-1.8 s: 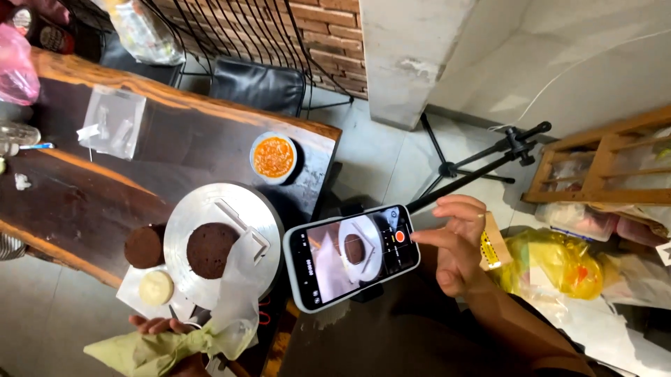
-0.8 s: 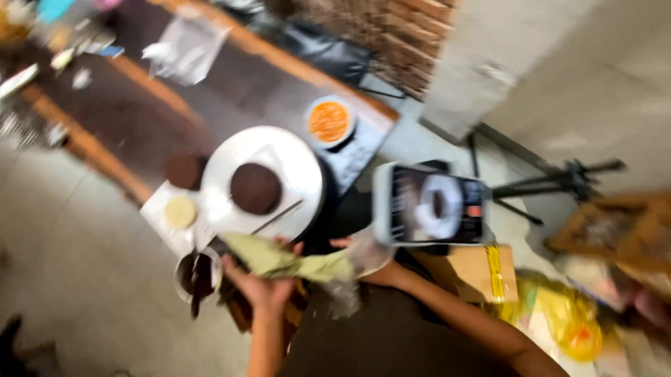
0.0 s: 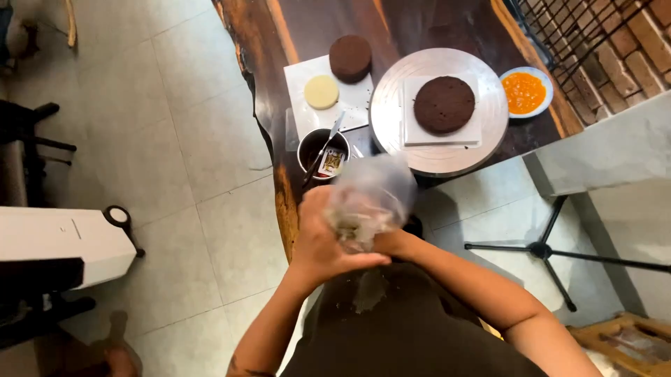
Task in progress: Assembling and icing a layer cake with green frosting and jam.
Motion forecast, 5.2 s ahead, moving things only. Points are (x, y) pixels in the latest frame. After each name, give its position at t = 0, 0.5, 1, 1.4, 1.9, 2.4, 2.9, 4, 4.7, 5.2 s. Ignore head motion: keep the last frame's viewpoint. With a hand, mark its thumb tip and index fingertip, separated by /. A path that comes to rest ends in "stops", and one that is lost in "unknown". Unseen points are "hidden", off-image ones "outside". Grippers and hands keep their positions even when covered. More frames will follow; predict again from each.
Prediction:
piping bag of green frosting: (362, 218) (367, 233) (349, 200) (376, 196) (440, 204) (501, 198) (503, 207) (515, 209) (544, 158) (526, 168)
left hand: (382, 260)/(355, 199) (364, 224)/(352, 218) (338, 134)/(346, 140) (374, 196)/(364, 169) (451, 254)/(428, 205) (540, 266)/(514, 206) (629, 297)/(634, 289) outside (406, 258)/(394, 256) (451, 239)/(447, 231)
right hand: (356, 212)/(347, 204) (345, 226)/(333, 193) (342, 226)/(320, 187) (383, 202)/(379, 158) (425, 198)/(409, 192) (490, 197)/(469, 187) (529, 191)/(521, 187) (560, 197)/(548, 196) (586, 143)/(579, 142) (576, 152)/(558, 153)

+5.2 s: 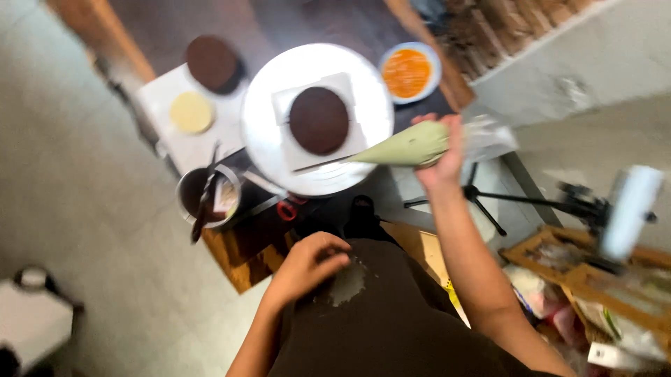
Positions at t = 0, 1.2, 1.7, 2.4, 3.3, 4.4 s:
piping bag of green frosting: (417, 146) (369, 185) (410, 205) (657, 316) outside (642, 287)
smartphone in light blue case: (631, 213) (631, 213) (631, 213) (631, 213) (626, 229) (616, 235)
left hand: (346, 261)/(344, 249) (574, 264)/(584, 253) (357, 241)/(360, 226) (398, 201)/(401, 194) (609, 194)/(649, 200) (603, 201)/(640, 210)
right hand: (460, 118)/(444, 124) (439, 183)/(432, 179) (439, 200)/(436, 190) outside (634, 307)/(653, 282) (631, 304)/(623, 273)

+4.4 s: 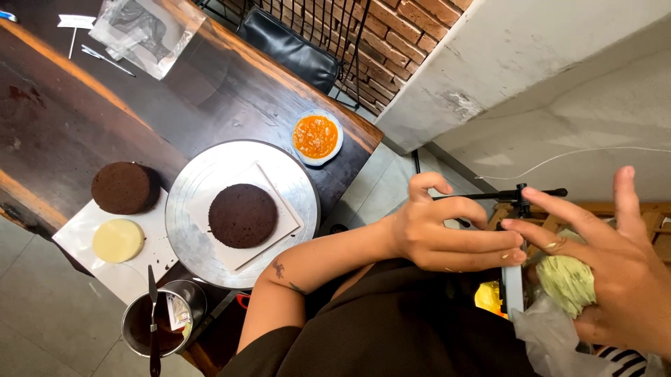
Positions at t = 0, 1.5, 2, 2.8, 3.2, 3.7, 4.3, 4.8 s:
piping bag of green frosting: (566, 283) (558, 282) (553, 282) (570, 279) (625, 334) (575, 313) (558, 303) (577, 306)
left hand: (493, 241)/(520, 249) (501, 247)/(523, 256) (502, 246)/(508, 260) (447, 240)/(476, 233) (341, 247)/(359, 221) (341, 249)/(342, 237) (310, 243)/(311, 233) (315, 245)/(316, 236)
right hand: (566, 298)/(546, 276) (548, 296)/(528, 262) (540, 309)/(518, 270) (563, 311)/(550, 281) (581, 361)/(571, 291) (546, 335)/(547, 308) (533, 328)/(545, 309) (543, 327)/(535, 270)

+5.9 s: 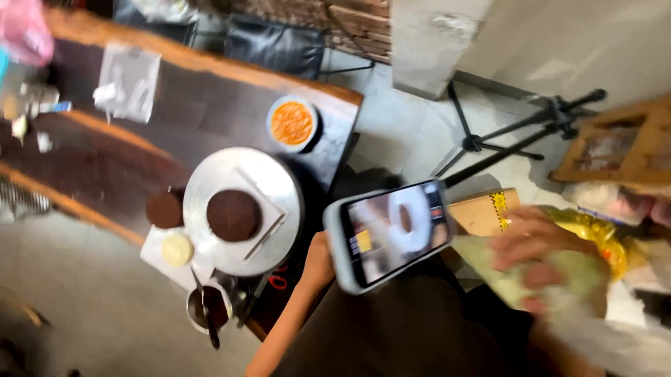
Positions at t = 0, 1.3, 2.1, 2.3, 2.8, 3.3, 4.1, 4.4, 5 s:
piping bag of green frosting: (529, 276) (284, 180) (281, 175) (279, 176) (276, 175) (276, 174) (275, 169) (276, 167) (280, 164)
round metal cake turntable: (242, 212) (242, 212) (229, 204) (230, 203) (235, 200) (227, 205) stops
round chocolate cake layer: (234, 216) (234, 216) (223, 211) (223, 211) (228, 208) (218, 213) (215, 211) stops
small white square cake board: (241, 214) (241, 214) (230, 208) (231, 207) (234, 205) (225, 210) (223, 208) stops
left hand: (345, 243)/(347, 234) (286, 263)/(298, 251) (269, 267)/(278, 254) (260, 269)/(268, 255) (265, 271)/(272, 256) (247, 279)/(254, 261) (244, 283)/(252, 264) (256, 281)/(266, 261) (244, 284)/(253, 263)
right hand: (510, 303)/(535, 287) (286, 136)/(289, 153) (282, 124)/(291, 145) (277, 126)/(289, 146) (270, 125)/(290, 147) (269, 124)/(291, 147) (265, 118)/(282, 137) (267, 115)/(282, 132) (269, 111)/(282, 125)

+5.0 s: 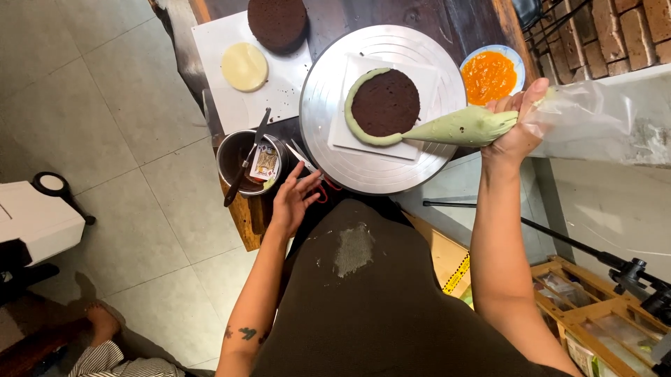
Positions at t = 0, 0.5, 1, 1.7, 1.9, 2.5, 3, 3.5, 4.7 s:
piping bag of green frosting: (469, 127) (473, 127) (476, 129) (481, 129) (485, 129) (490, 127) (508, 123) (471, 153) (502, 139)
left hand: (292, 179)/(302, 162) (316, 189)/(329, 177) (295, 183)/(305, 166) (303, 182)/(315, 166) (295, 179)/(306, 162) (288, 176)/(297, 159) (302, 179)/(314, 165) (316, 181)/(327, 170) (317, 185)/(325, 175)
right hand: (541, 81)/(524, 103) (548, 81)/(531, 98) (553, 84)/(536, 103) (559, 84)/(542, 105) (565, 87)/(543, 110) (571, 82)/(550, 104) (606, 94)/(573, 124) (555, 126)/(524, 149) (588, 125)/(561, 136)

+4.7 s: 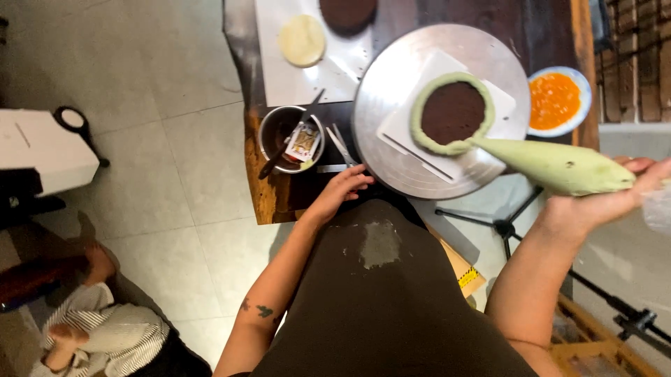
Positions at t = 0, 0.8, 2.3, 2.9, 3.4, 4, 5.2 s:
piping bag of green frosting: (566, 168) (274, 177) (291, 144) (284, 152) stops
pale yellow round disc: (302, 41) (302, 41) (305, 57) (296, 63) (300, 64) (456, 105) (464, 109)
left hand: (356, 175)/(362, 166) (290, 193)/(272, 165) (315, 169)/(272, 140) (240, 94)/(224, 88) (260, 86)/(246, 73) (410, 104)/(417, 85) (371, 147)/(369, 132)
right hand: (669, 173)/(633, 178) (259, 168)/(271, 135) (317, 72)/(290, 31) (315, 84)/(285, 42) (303, 62)/(294, 54) (464, 97)/(468, 68) (466, 105)/(475, 91)

